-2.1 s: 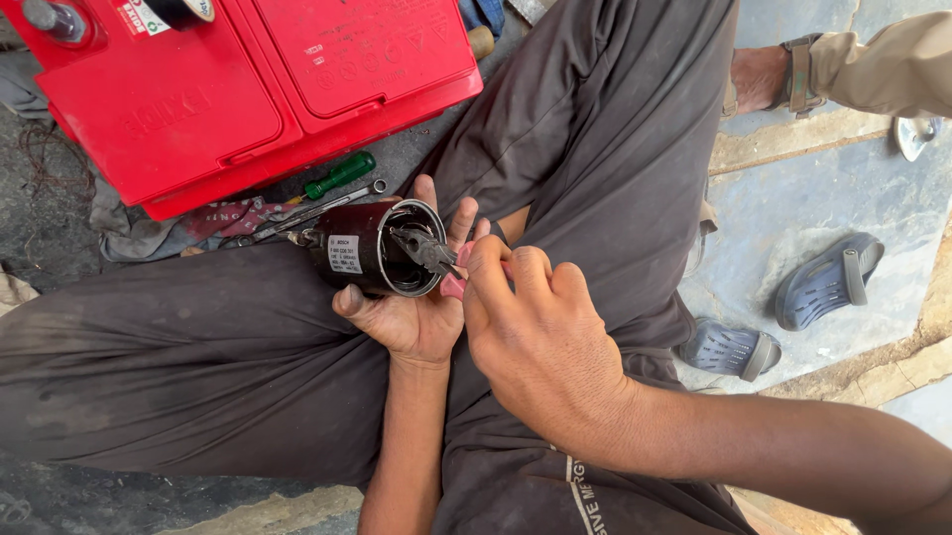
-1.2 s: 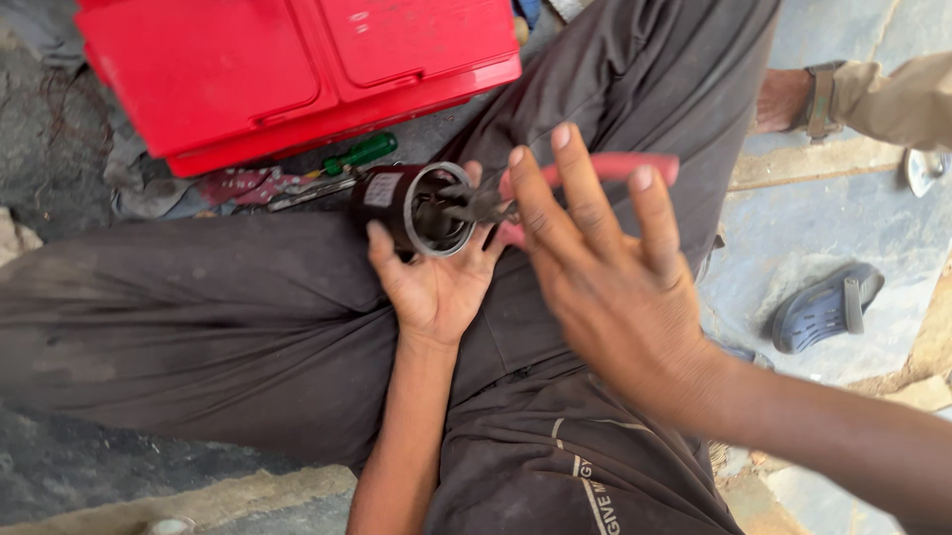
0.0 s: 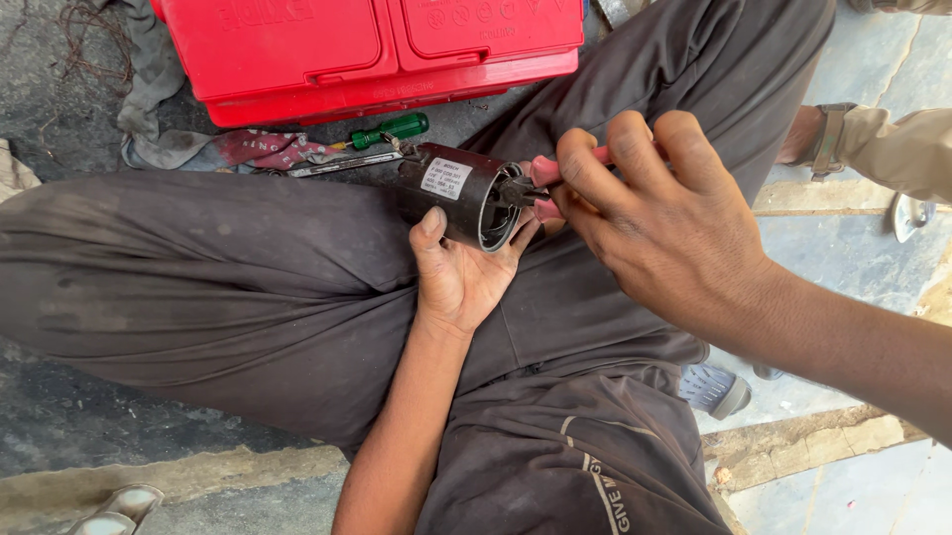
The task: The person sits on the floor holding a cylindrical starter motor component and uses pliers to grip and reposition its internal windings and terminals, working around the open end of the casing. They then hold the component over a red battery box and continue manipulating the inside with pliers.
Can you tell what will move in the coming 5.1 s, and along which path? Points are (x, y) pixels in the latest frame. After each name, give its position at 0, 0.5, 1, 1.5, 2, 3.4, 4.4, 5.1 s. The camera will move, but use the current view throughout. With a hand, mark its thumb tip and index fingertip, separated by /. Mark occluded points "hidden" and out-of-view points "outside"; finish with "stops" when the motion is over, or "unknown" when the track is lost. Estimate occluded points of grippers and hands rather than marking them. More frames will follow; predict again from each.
black cylindrical starter motor casing: (463, 196) (457, 193) (453, 200) (459, 201) (455, 196) (381, 328) (435, 336) (415, 321)
pink-handled pliers: (549, 189) (541, 193) (549, 223) (560, 235) (559, 231) (609, 314) stops
awl with yellowish handle: hidden hidden hidden hidden hidden (773, 91) (666, 331) (556, 296)
left hand: (431, 209)/(502, 167) (414, 199)/(497, 154) (428, 225)/(487, 156) (428, 218)/(495, 159) (414, 209)/(494, 160) (339, 424)/(361, 233) (417, 426)/(411, 236) (386, 410)/(395, 220)
right hand: (589, 208)/(591, 180) (613, 237)/(577, 182) (586, 273)/(568, 215) (572, 273)/(577, 213) (602, 286)/(577, 220) (765, 114)/(736, 76) (629, 337)/(625, 293) (596, 343)/(574, 283)

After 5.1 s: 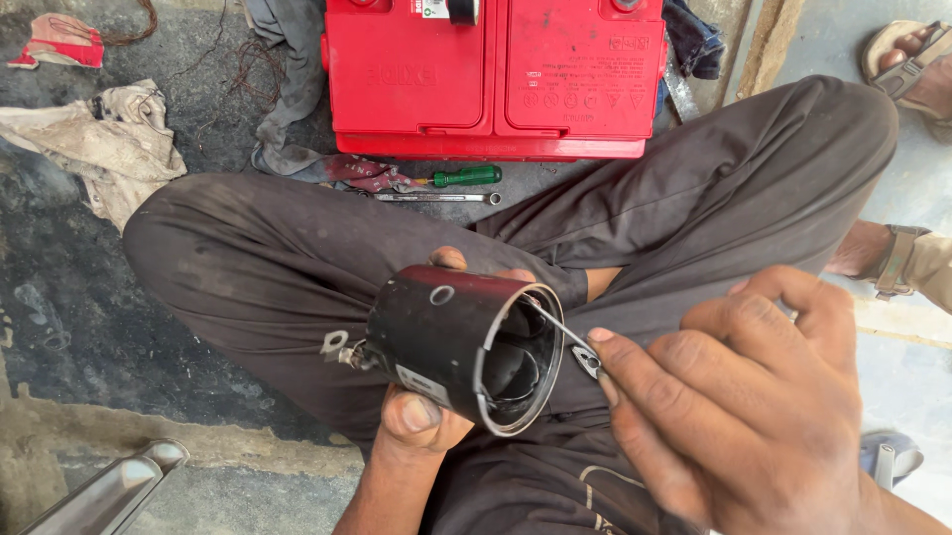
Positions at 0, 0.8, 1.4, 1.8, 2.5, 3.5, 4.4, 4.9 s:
black cylindrical starter motor casing: (464, 346) (472, 361) (465, 367) (468, 351) (497, 353) (489, 306) (501, 349) (512, 346)
awl with yellowish handle: (592, 351) (678, 410) (590, 377) (584, 352) (599, 335) (692, 345) (698, 369) (655, 386)
left hand: (427, 415)/(464, 258) (446, 435)/(459, 268) (428, 447)/(458, 287) (442, 413)/(469, 278) (449, 396)/(505, 318) (435, 312)/(511, 280) (451, 368)/(520, 299) (472, 375)/(524, 290)
right hand: (621, 401)/(610, 342) (637, 398)/(651, 370) (634, 437)/(622, 370) (629, 402)/(615, 348) (630, 376)/(624, 330) (682, 361)/(686, 334) (656, 367)/(656, 373) (621, 372)/(625, 355)

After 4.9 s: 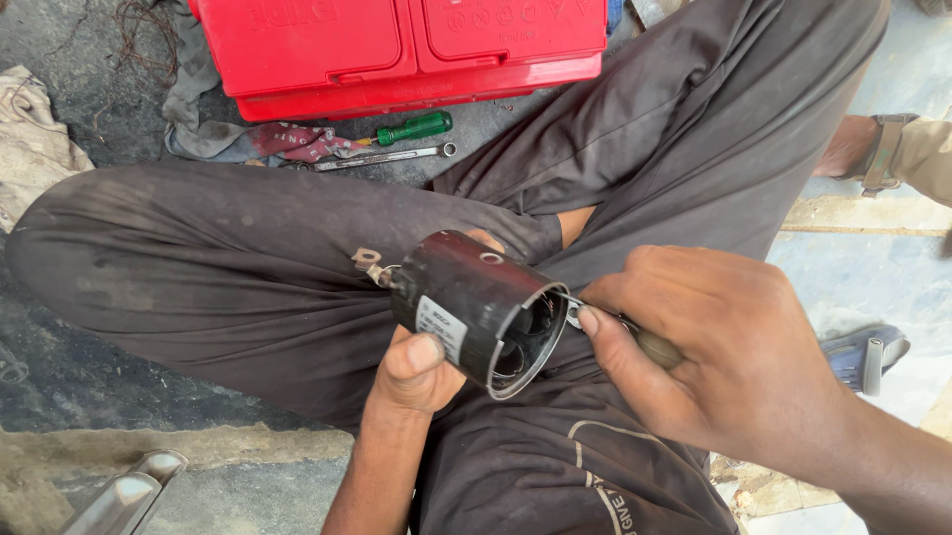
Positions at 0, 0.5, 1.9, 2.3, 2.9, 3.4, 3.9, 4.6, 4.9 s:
black cylindrical starter motor casing: (478, 311) (485, 312) (478, 228) (491, 225) (485, 215) (484, 217) (482, 219) (489, 243) (483, 248)
pink-handled pliers: (583, 320) (583, 320) (656, 324) (613, 240) (580, 213) (572, 210) (573, 213) (584, 262) (569, 273)
awl with yellowish handle: (632, 333) (642, 319) (723, 189) stops
left hand: (434, 350)/(485, 247) (442, 346)/(488, 251) (414, 217)/(491, 186) (442, 220)/(504, 194) (431, 213)/(502, 184) (429, 214)/(501, 188) (423, 221)/(495, 186) (452, 266)/(484, 189) (445, 274)/(474, 202)
right hand: (593, 324)/(595, 306) (590, 321)/(593, 312) (702, 366)/(693, 336) (676, 280)/(652, 230) (623, 248)/(612, 182) (622, 229)/(629, 183) (634, 247)/(624, 180) (630, 340)/(595, 264) (607, 354)/(571, 263)

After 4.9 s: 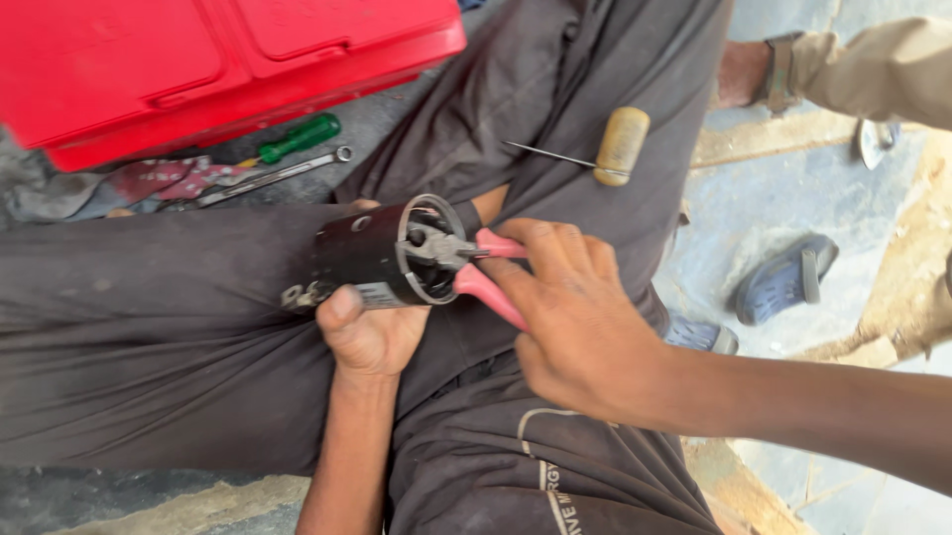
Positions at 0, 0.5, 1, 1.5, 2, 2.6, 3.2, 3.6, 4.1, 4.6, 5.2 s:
black cylindrical starter motor casing: (390, 256) (372, 264) (370, 265) (372, 265) (370, 264) (419, 260) (441, 236) (445, 233) (443, 233) (441, 232) (435, 236)
pink-handled pliers: (482, 263) (463, 277) (460, 277) (461, 280) (459, 276) (536, 261) (521, 212) (510, 211) (504, 202) (499, 200) (544, 195)
left hand: (350, 294)/(372, 208) (326, 301)/(358, 225) (324, 302)/(357, 225) (331, 301)/(363, 225) (332, 302)/(362, 229) (360, 258)/(416, 218) (383, 214)/(467, 227) (383, 213)/(464, 221) (395, 213)/(462, 229) (386, 215)/(457, 227) (376, 216)/(453, 227)
right hand: (539, 336)/(483, 252) (518, 352)/(477, 280) (513, 347)/(489, 296) (513, 337)/(489, 295) (512, 333)/(488, 284) (610, 311)/(549, 253) (569, 227)/(529, 188) (554, 216)/(532, 183) (557, 216)/(517, 168) (545, 146)/(511, 131) (589, 203)/(605, 145)

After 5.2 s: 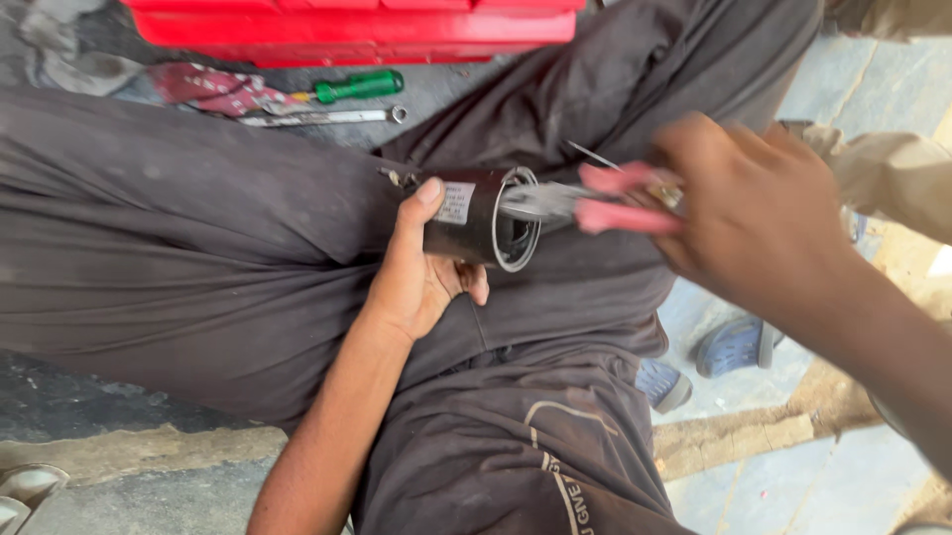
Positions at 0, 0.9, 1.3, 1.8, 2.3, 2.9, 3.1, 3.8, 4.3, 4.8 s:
black cylindrical starter motor casing: (474, 215) (469, 213) (475, 203) (472, 207) (470, 202) (459, 214) (460, 235) (460, 209) (453, 234) (421, 163)
pink-handled pliers: (598, 199) (587, 210) (554, 190) (546, 192) (542, 184) (706, 170) (732, 240) (623, 242) (620, 316) (571, 320)
left hand: (425, 181)/(491, 212) (415, 186)/(487, 212) (423, 184)/(486, 213) (420, 186)/(482, 216) (413, 183)/(478, 215) (391, 191)/(475, 208) (389, 208)/(469, 209) (403, 197)/(482, 208) (377, 229)/(457, 182) (288, 110)/(461, 90)
right hand: (638, 216)/(671, 165) (636, 228)/(618, 207) (615, 206)/(589, 174) (616, 201)/(606, 174) (617, 157)/(611, 123) (707, 219)/(737, 171) (718, 289)/(697, 258) (670, 297)/(623, 237) (659, 374)/(609, 296) (582, 341)/(584, 289)

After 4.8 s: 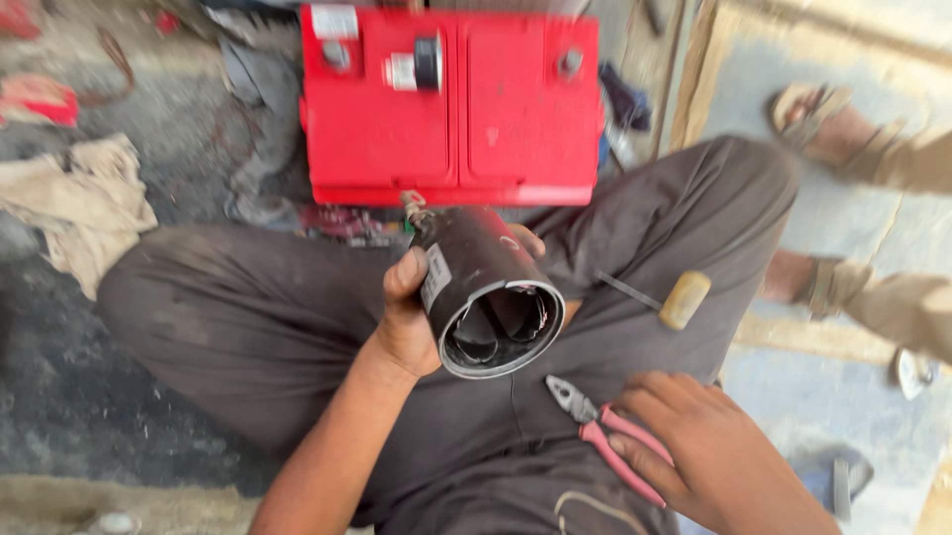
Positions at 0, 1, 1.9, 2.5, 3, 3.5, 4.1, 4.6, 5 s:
black cylindrical starter motor casing: (483, 291) (543, 123) (545, 58) (540, 55) (523, 43) (529, 64) (496, 59) (485, 55) (506, 58)
pink-handled pliers: (605, 429) hidden hidden hidden hidden hidden (586, 370) (586, 370) hidden
awl with yellowish handle: (671, 302) (671, 302) (657, 314) (651, 319) (726, 208) outside outside (627, 17) (609, 1)
left hand: (406, 259)/(515, 241) (527, 190)/(492, 57) (552, 137)/outside (571, 127)/(483, 9) (583, 106)/outside (496, 67)/(498, 14) (466, 52)/(468, 7) (461, 48)/outside (483, 50)/(472, 23)
right hand: (616, 452)/(618, 401) (500, 175)/(595, 44) (512, 138)/outside (658, 341)/(656, 310) (730, 239)/(730, 201) (626, 3)/outside (526, 2)/outside (550, 4)/outside (559, 24)/outside

